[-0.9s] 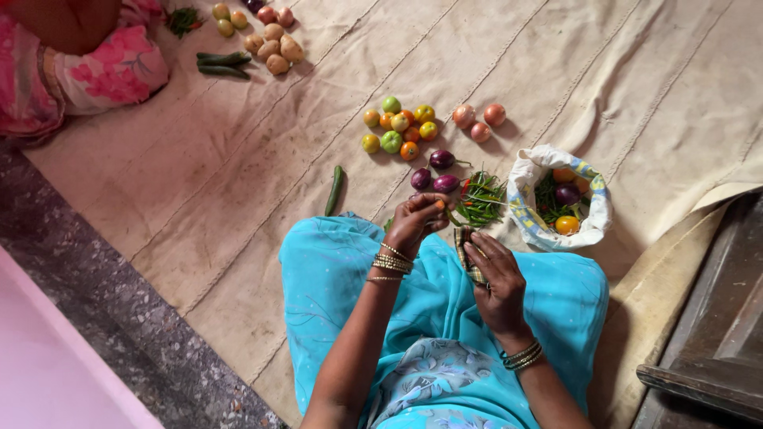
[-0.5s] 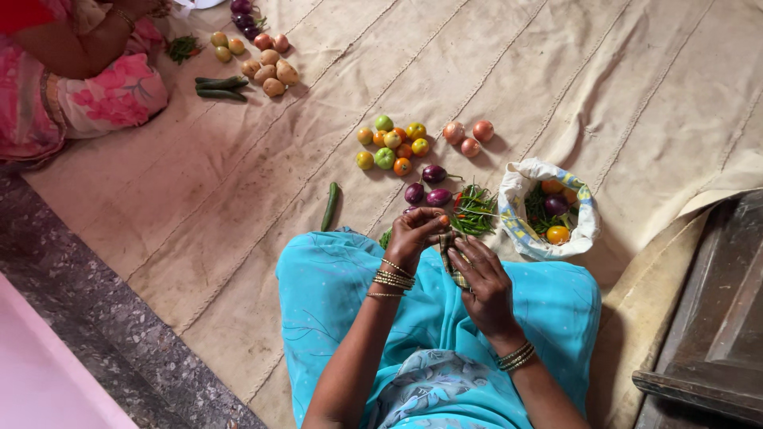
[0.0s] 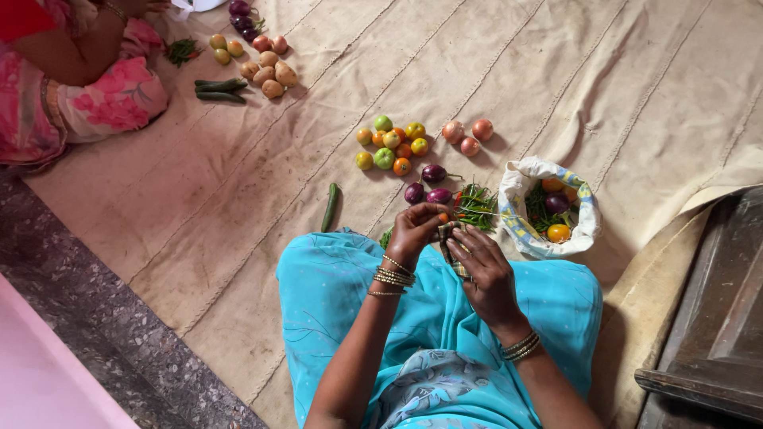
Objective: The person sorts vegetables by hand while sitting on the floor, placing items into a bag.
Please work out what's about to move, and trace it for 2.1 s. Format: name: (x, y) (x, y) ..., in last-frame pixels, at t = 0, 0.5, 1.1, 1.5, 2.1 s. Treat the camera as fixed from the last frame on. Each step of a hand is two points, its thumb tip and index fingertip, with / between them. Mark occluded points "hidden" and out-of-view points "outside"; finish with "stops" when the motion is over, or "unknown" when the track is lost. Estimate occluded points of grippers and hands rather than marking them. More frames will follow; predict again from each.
small bunch of greenish pods: (453, 254) (453, 252) (460, 275) (446, 279) (436, 271)
green chili: (451, 224) (449, 225) (440, 230) (472, 209) hidden
left hand: (442, 215)/(446, 210) (442, 217)/(446, 213) (436, 214)/(437, 210) (470, 211)/(467, 206) (514, 260)/(503, 257)
right hand: (472, 275)/(449, 241) (472, 273)/(448, 240) (472, 288)/(455, 261) (460, 295)/(444, 273) (445, 288)/(441, 273)

